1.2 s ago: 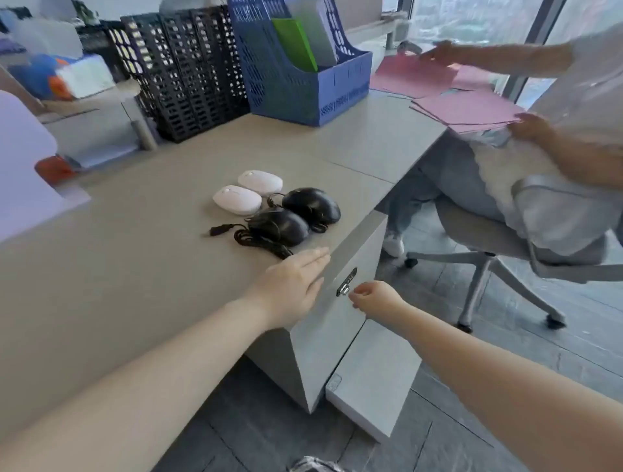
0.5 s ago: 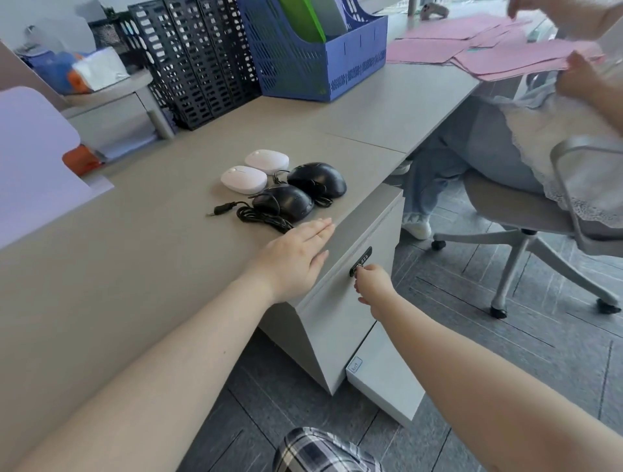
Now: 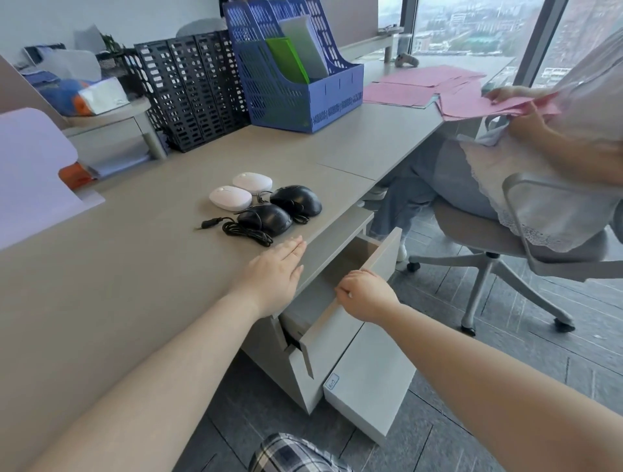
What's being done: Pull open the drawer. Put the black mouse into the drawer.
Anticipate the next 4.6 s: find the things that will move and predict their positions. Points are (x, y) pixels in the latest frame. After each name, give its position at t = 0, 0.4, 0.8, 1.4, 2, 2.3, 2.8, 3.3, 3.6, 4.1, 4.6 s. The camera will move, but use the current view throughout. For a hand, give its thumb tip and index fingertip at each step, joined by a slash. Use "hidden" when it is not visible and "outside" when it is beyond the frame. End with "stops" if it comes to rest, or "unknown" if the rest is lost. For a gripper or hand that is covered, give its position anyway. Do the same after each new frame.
grey wooden drawer: (343, 297) (369, 315) (395, 337) (399, 342) stops
black wired mouse: (264, 220) (264, 220) (264, 220) (264, 220) (270, 219) (271, 222) (354, 249) (374, 300) (361, 323) (354, 315) (357, 318)
black wired mouse: (296, 200) (296, 200) (296, 200) (296, 200) (294, 202) (314, 203) (393, 231) (407, 272) (385, 293) (370, 290) (370, 289)
left hand: (300, 263)/(304, 236) (302, 275)/(297, 242) (302, 274)/(296, 243) (288, 239)/(248, 210) (278, 231)/(273, 200) (260, 232)/(274, 208) (342, 257)/(360, 223) (367, 311)/(377, 290) (358, 330)/(362, 314) (374, 323)/(355, 309) (367, 312)/(348, 298)
right hand: (342, 285)/(349, 302) (389, 308)/(404, 324) (444, 330)/(450, 341) (330, 216)/(336, 210) (291, 216)/(286, 189) (313, 219)/(309, 192) (394, 245)/(386, 222) (411, 285)/(404, 263) (387, 305)/(380, 284) (373, 304)/(369, 287) (378, 295)/(376, 287)

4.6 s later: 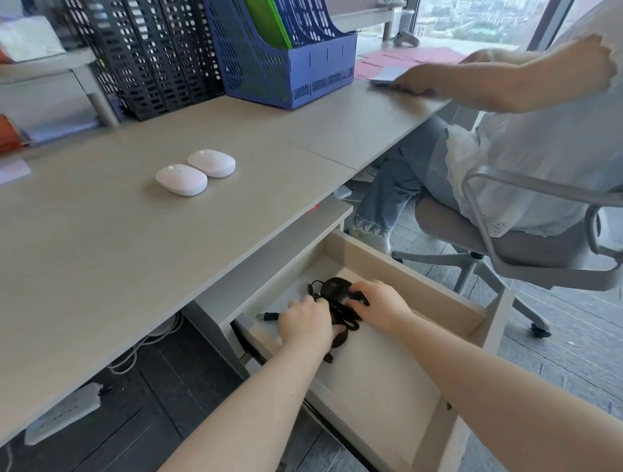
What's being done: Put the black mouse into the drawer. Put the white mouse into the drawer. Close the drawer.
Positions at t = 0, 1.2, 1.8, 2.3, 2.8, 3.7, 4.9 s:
grey wooden drawer: (380, 355) (380, 355) (380, 355) (380, 355) (380, 355) (380, 355) (341, 333)
white wireless mouse: (181, 179) (190, 181) (197, 198) (292, 252) (351, 335) (370, 367) (308, 328)
white wireless mouse: (211, 163) (211, 163) (235, 171) (330, 234) (385, 311) (377, 335) (332, 305)
left hand: (336, 321)/(317, 302) (214, 186)/(173, 163) (224, 206)/(179, 172) (324, 269)/(270, 216) (383, 356)/(335, 300) (389, 390)/(353, 337) (277, 224)/(245, 203)
right hand: (350, 301)/(349, 291) (206, 168)/(220, 142) (230, 178)/(254, 156) (328, 247)/(349, 216) (384, 320)/(395, 307) (381, 354)/(388, 332) (407, 290)/(438, 272)

